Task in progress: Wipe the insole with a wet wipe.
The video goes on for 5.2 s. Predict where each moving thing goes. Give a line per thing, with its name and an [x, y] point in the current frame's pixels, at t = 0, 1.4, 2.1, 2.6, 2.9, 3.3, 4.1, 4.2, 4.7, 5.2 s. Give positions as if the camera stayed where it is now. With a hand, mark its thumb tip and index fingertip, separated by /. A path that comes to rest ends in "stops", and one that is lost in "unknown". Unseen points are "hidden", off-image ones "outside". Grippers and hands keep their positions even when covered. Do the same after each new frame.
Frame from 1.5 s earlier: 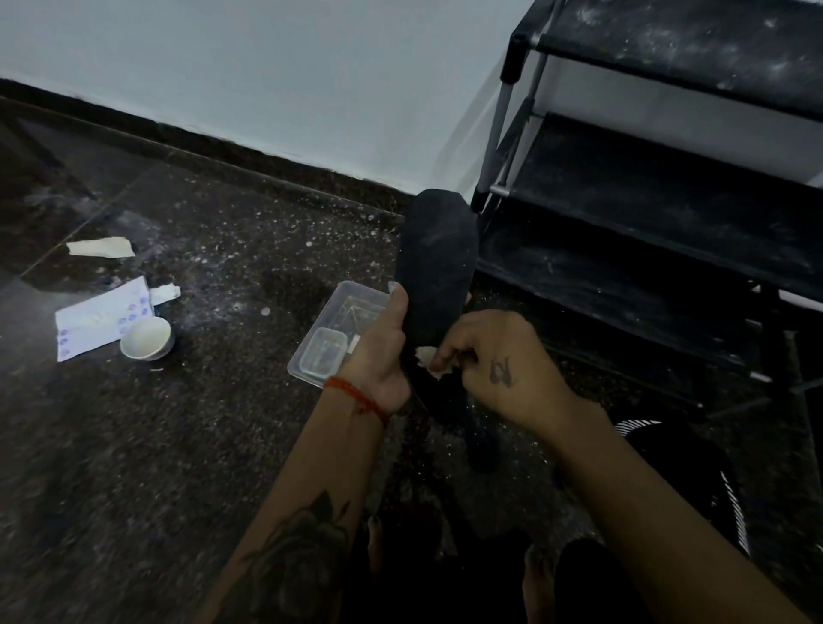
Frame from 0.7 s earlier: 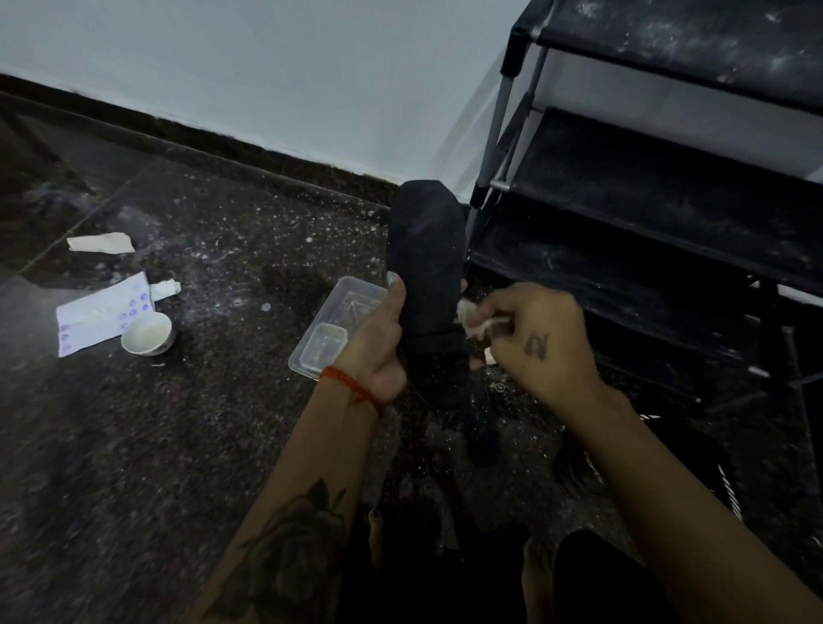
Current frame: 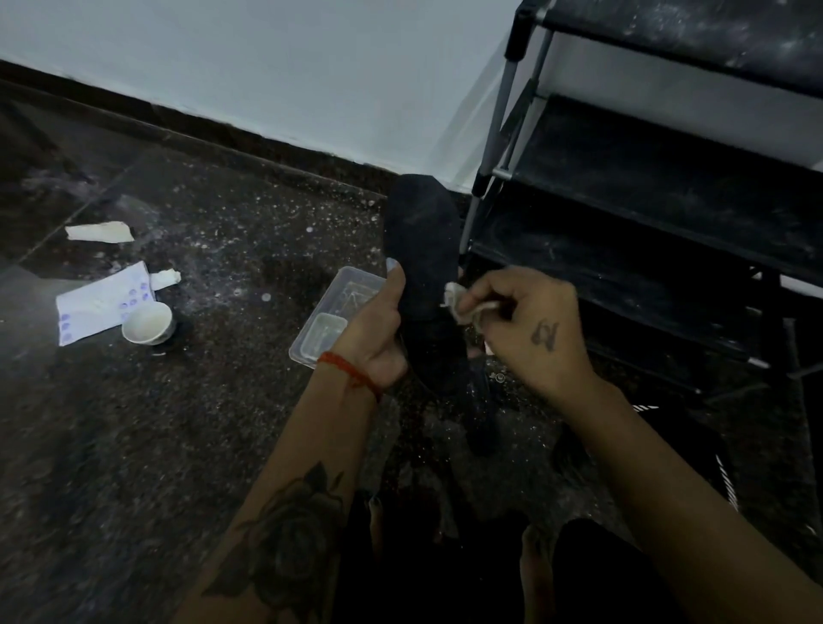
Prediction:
black shoe insole: [426, 283] [431, 274] [436, 278] [424, 281] [425, 279] [429, 276] [435, 279] [441, 280] [427, 300] [441, 303]
crumpled white wet wipe: [460, 304] [427, 323] [455, 324] [449, 372] [456, 302] [463, 339] [467, 294] [455, 301] [459, 296] [488, 275]
left hand: [397, 259]/[459, 274] [404, 257]/[477, 278] [414, 262]/[472, 279] [400, 262]/[457, 267] [407, 264]/[455, 267] [408, 268]/[448, 266] [420, 276]/[438, 266] [422, 277]/[442, 272] [379, 256]/[443, 265] [392, 261]/[454, 271]
right hand: [481, 314]/[459, 310] [457, 337]/[431, 341] [469, 329]/[456, 327] [440, 364]/[444, 365] [471, 311]/[456, 297] [476, 335]/[460, 330] [466, 295]/[459, 278] [457, 306]/[444, 292] [466, 297]/[455, 283] [490, 285]/[482, 268]

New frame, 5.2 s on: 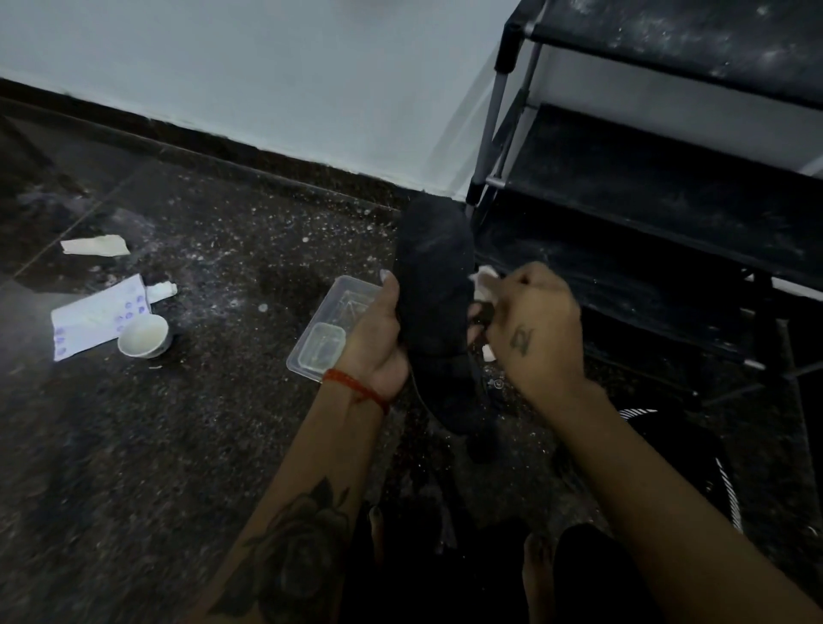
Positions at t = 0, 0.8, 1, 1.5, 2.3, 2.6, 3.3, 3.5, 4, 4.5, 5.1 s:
black shoe insole: [437, 311] [446, 318] [436, 327] [435, 330] [437, 341] [441, 340] [434, 349] [442, 350] [437, 348] [436, 348] [431, 357]
crumpled white wet wipe: [484, 283] [457, 283] [432, 301] [439, 324] [421, 321] [484, 287] [414, 273] [434, 285] [440, 297] [428, 307] [459, 290]
left hand: [388, 270]/[449, 280] [409, 276]/[450, 285] [389, 268]/[454, 279] [397, 279]/[449, 281] [408, 282]/[445, 298] [408, 279]/[458, 295] [418, 279]/[463, 289] [420, 286]/[463, 294] [411, 282]/[456, 290] [411, 284]/[457, 293] [399, 269]/[465, 285]
right hand: [486, 293]/[477, 276] [473, 288]/[450, 264] [450, 303]/[427, 282] [456, 327]/[437, 323] [442, 323]/[410, 307] [501, 294]/[483, 269] [424, 293]/[412, 279] [447, 294]/[433, 283] [459, 301]/[438, 294] [462, 310]/[431, 302] [479, 287]/[458, 280]

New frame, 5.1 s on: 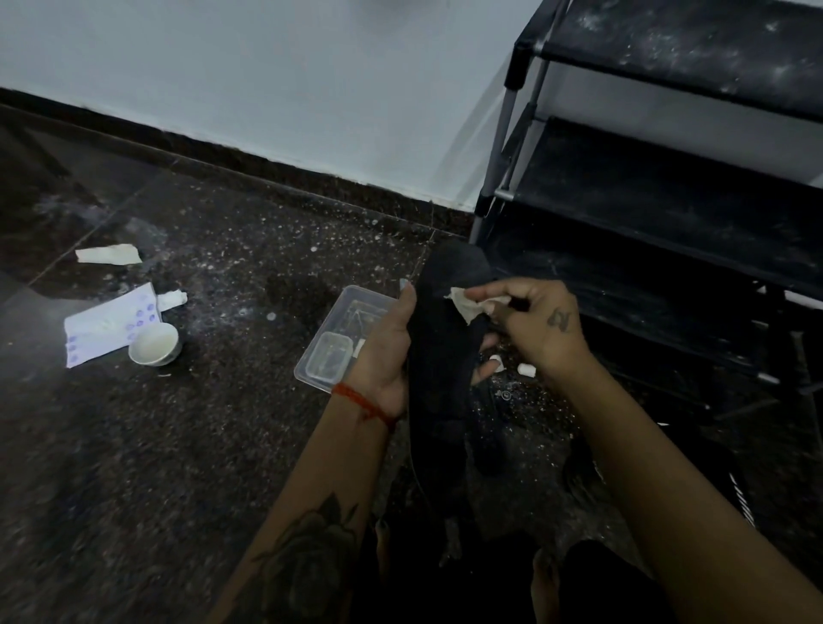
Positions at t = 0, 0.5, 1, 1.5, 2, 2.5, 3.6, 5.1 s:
black shoe insole: [441, 371] [445, 375] [447, 375] [446, 377] [447, 379] [444, 375] [442, 383] [440, 390]
crumpled white wet wipe: [469, 304] [453, 322] [463, 324] [453, 321] [460, 317] [454, 328] [465, 342] [461, 269]
left hand: [410, 282]/[475, 299] [413, 288]/[470, 304] [416, 290]/[474, 309] [424, 289]/[476, 306] [425, 293]/[475, 299] [422, 293]/[475, 299] [423, 292]/[477, 315] [429, 292]/[484, 321]
right hand: [489, 301]/[468, 293] [476, 319]/[449, 312] [489, 315]/[459, 306] [476, 314]/[449, 305] [481, 314]/[464, 302] [476, 322]/[452, 312] [487, 337]/[459, 326] [484, 294]/[465, 280]

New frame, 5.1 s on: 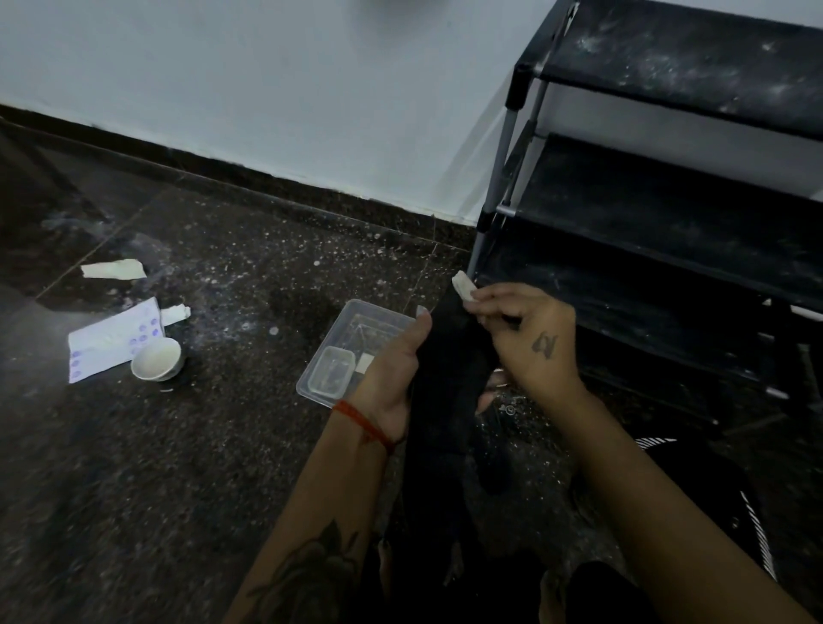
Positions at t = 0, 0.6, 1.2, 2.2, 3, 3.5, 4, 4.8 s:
crumpled white wet wipe: [464, 287] [484, 308] [531, 280] [529, 305] [516, 298] [511, 276] [459, 326] [463, 302]
left hand: [433, 310]/[488, 339] [438, 314]/[486, 328] [431, 309]/[485, 332] [435, 312]/[481, 327] [434, 313]/[475, 327] [444, 313]/[473, 313] [434, 308]/[477, 319] [439, 318]/[482, 339]
right hand: [488, 311]/[468, 298] [496, 317]/[480, 298] [515, 281]/[524, 274] [539, 294]/[517, 300] [538, 304]/[521, 278] [526, 268]/[516, 274] [464, 317]/[459, 311] [467, 303]/[458, 286]

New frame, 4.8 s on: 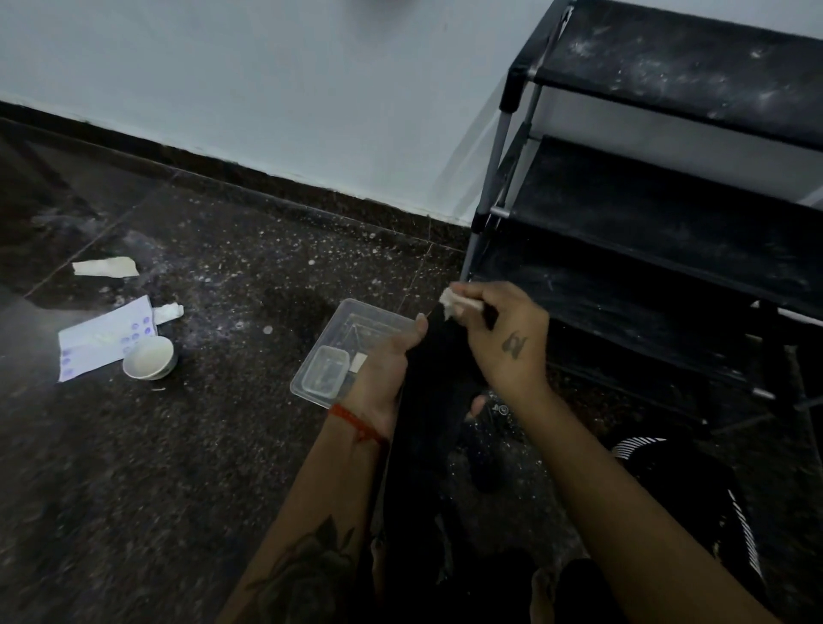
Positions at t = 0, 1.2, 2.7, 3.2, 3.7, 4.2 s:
black shoe insole: [430, 418] [433, 406] [430, 408] [426, 402] [442, 376] [435, 367]
crumpled white wet wipe: [457, 302] hidden [430, 322] [423, 346] [490, 304] [468, 327]
left hand: [432, 318]/[475, 339] [432, 311]/[483, 334] [417, 307]/[455, 327] [413, 309]/[460, 331] [420, 297]/[477, 322] [406, 300]/[467, 316]
right hand: [460, 304]/[452, 287] [510, 303]/[493, 293] [444, 325]/[432, 307] [436, 345]/[420, 335] [492, 303]/[481, 288] [476, 322]/[459, 316]

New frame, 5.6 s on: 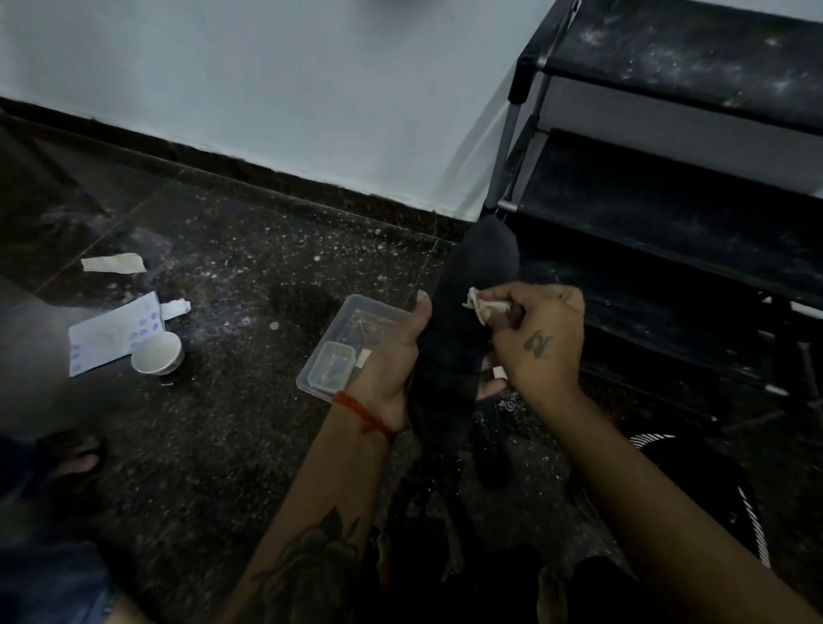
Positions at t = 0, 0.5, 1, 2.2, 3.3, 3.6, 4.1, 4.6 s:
black shoe insole: [457, 337] [452, 333] [448, 330] [457, 303] [449, 324] [456, 322] [448, 317] [443, 315]
crumpled white wet wipe: [486, 305] [325, 352] [470, 255] [427, 346] [448, 387] [435, 372] [429, 398] [438, 415]
right hand: [494, 306]/[478, 293] [331, 345]/[301, 279] [472, 255]/[465, 229] [425, 348]/[415, 338] [458, 386]/[441, 381] [439, 375]/[426, 370] [439, 402]/[419, 389] [453, 415]/[426, 409]

